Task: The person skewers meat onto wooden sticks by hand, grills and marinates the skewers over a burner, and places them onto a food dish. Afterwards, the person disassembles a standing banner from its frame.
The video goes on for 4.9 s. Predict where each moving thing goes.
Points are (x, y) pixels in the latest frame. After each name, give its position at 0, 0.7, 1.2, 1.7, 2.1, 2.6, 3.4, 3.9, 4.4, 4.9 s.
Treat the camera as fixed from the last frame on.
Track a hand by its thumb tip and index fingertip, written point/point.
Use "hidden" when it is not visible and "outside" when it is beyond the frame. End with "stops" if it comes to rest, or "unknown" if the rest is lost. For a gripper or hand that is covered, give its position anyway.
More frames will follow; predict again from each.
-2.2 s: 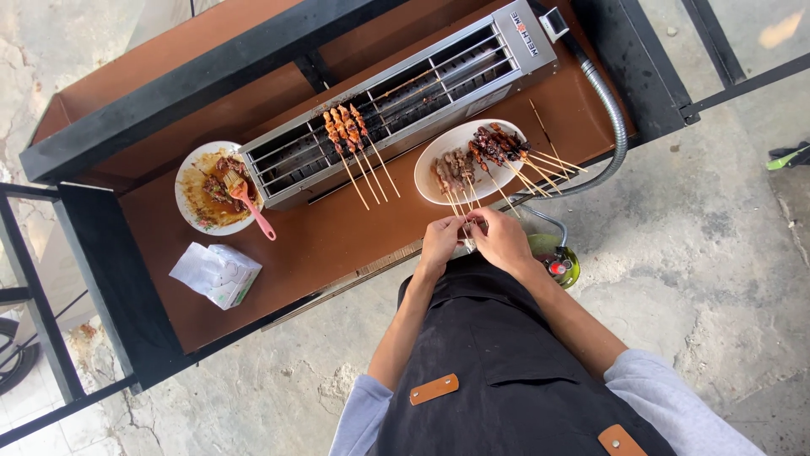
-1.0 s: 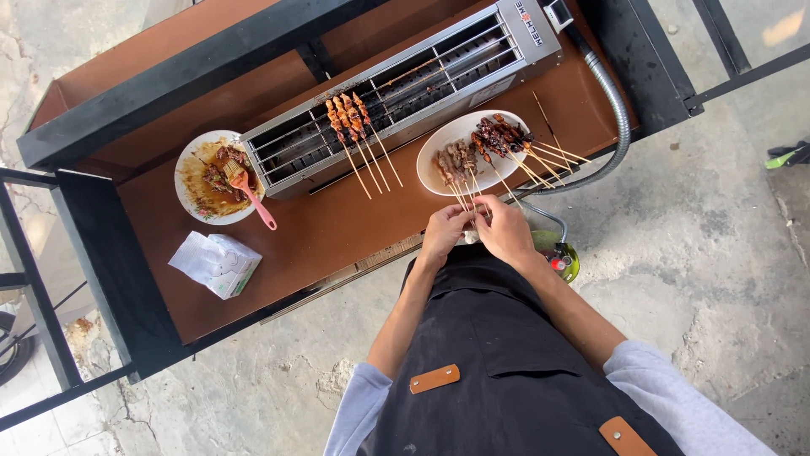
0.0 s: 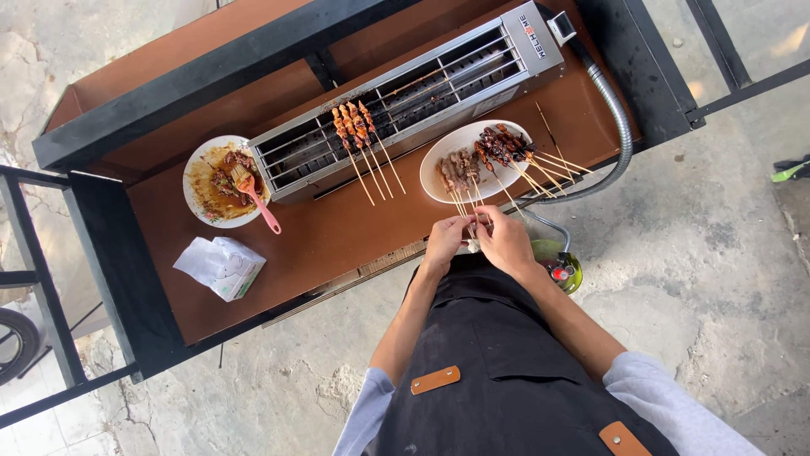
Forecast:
left hand: (467, 216)/(477, 223) (472, 216)/(478, 224) (474, 216)/(481, 222) (471, 215)/(478, 221) (469, 217)/(479, 221) (467, 216)/(476, 223) (477, 217)/(482, 225) (406, 203)/(411, 204) (377, 202)/(369, 193) (367, 177)/(369, 181)
right hand: (478, 226)/(477, 210) (476, 226)/(476, 211) (549, 230)/(544, 205) (677, 192)/(682, 179) (554, 249)/(549, 243) (473, 213)/(485, 208) (475, 210)/(481, 208) (421, 184)/(428, 180) (394, 177)/(398, 178) (394, 166)/(397, 167)

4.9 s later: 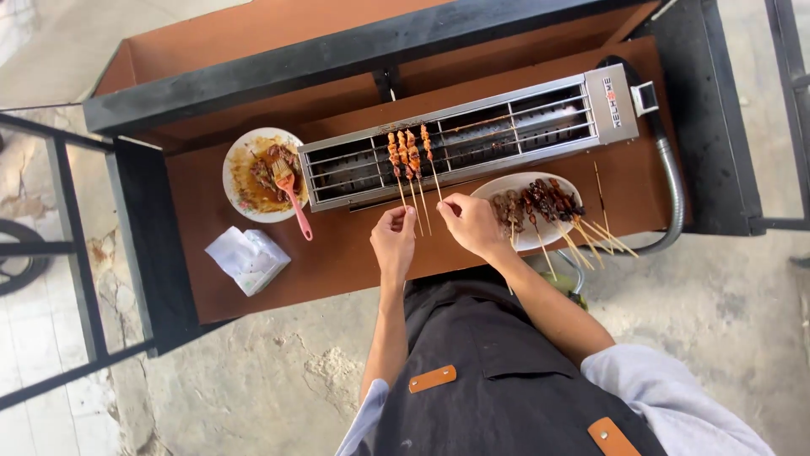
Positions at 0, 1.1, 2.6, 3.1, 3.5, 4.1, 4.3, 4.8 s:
right hand: (441, 207)/(443, 206) (438, 210)/(440, 208) (436, 215)/(440, 211) (435, 213)/(439, 210) (434, 210)/(439, 208) (422, 207)/(430, 202) stops

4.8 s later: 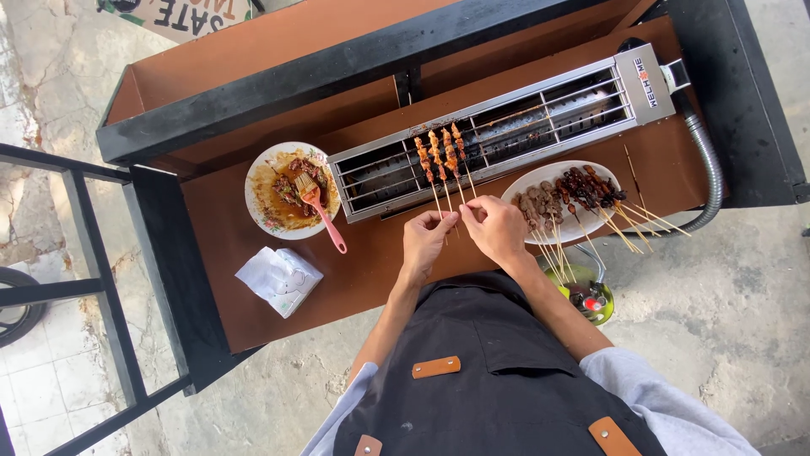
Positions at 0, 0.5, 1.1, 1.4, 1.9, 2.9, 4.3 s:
left hand: (454, 214)/(455, 218) (450, 214)/(452, 217) (441, 210)/(445, 212) (438, 208)/(441, 212) (439, 207)/(443, 210) (451, 217)/(453, 220) (486, 258)/(484, 252)
right hand: (462, 207)/(469, 206) (467, 206)/(468, 205) (463, 206)/(469, 204) (468, 203)/(474, 201) (473, 203)/(481, 198) (479, 207)/(482, 204) (594, 222)/(599, 220)

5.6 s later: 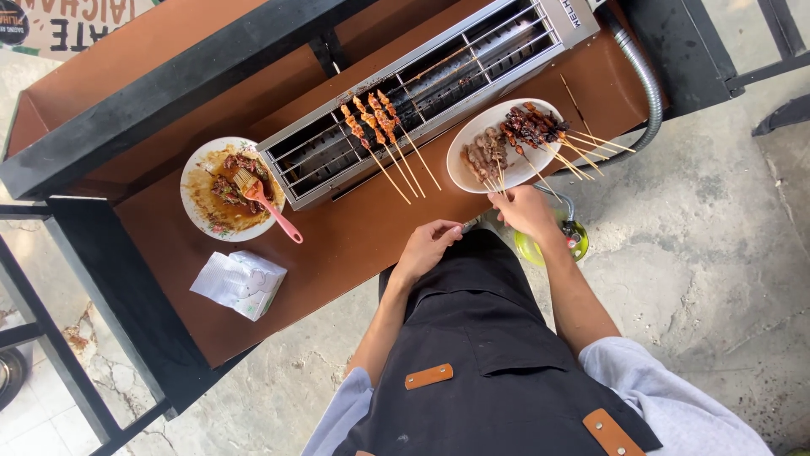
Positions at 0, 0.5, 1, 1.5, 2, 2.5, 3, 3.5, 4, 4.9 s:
pair of pale meat skewers: (481, 175) (481, 175) (480, 178) (483, 179) (488, 181) (487, 185) (487, 182) (485, 181) (466, 196) (257, 243)
bunch of grey-brown meat skewers: (497, 162) (497, 172) (499, 165) (499, 167) (506, 164) (504, 165) (506, 160) (501, 156) (494, 159) (479, 163)
left hand: (458, 229)/(461, 228) (456, 236)/(460, 233) (488, 201)/(497, 205) (491, 201)/(500, 207) (494, 197)/(504, 202) (490, 198)/(501, 204) (488, 200)/(499, 207) (486, 200)/(500, 210) (467, 225)/(476, 239) (279, 269)/(296, 277)
right hand: (492, 197)/(498, 206) (497, 197)/(496, 214) (502, 200)/(509, 203) (503, 206)/(507, 210) (510, 205)/(515, 211) (507, 207)/(512, 214) (516, 202)/(519, 213) (516, 199)/(518, 212) (503, 201)/(505, 212) (339, 241)/(344, 235)

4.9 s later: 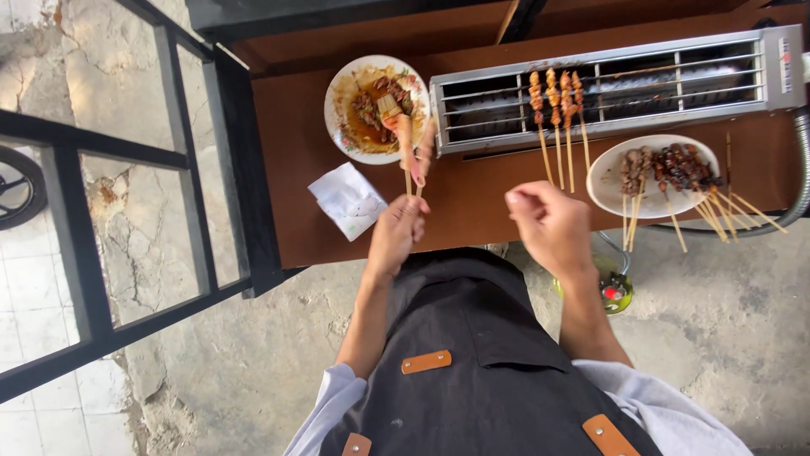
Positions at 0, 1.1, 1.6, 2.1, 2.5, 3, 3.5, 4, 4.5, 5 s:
pink basting brush: (402, 134) (399, 131) (395, 126) (389, 136) (397, 127) (403, 121) (395, 138) (396, 128) (371, 139) (358, 127)
pair of pale meat skewers: (416, 166) (372, 137) (371, 139) (336, 138) (344, 136) (349, 135) (350, 133) (366, 147) (359, 141) (362, 139)
left hand: (415, 200)/(427, 214) (381, 169)/(387, 180) (373, 176)/(383, 181) (342, 176)/(356, 182) (348, 176)/(361, 183) (351, 174)/(364, 180) (358, 169)/(370, 174) (371, 174)/(379, 179) (364, 173)/(373, 181) (367, 165)/(375, 174)
right hand: (513, 196)/(515, 192) (418, 155)/(403, 129) (416, 149)/(400, 124) (404, 153)/(390, 131) (408, 151)/(400, 128) (409, 146)/(405, 130) (409, 150)/(396, 135) (411, 147)/(404, 134) (388, 153)/(380, 145) (369, 133)/(365, 128)

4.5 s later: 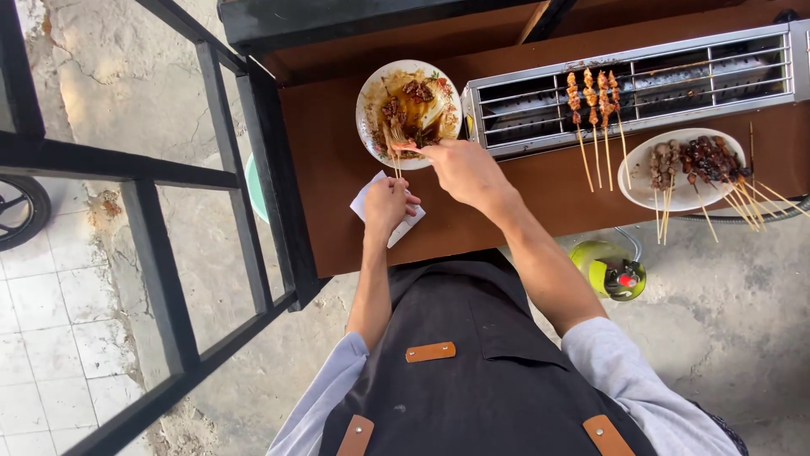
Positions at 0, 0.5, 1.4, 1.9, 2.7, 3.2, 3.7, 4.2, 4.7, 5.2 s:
pink basting brush: (411, 147) (397, 136) (407, 121) (404, 123) (401, 143) (421, 144) (418, 125) (407, 135) (402, 137) (402, 146)
right hand: (434, 161)/(424, 153) (416, 143)/(410, 138) (423, 140)/(415, 128) (422, 146)/(412, 128) (420, 157)/(411, 146) (440, 166)/(433, 153) (436, 149)/(426, 134) (429, 150)/(422, 140) (420, 144)/(418, 141) (423, 151)/(417, 149)

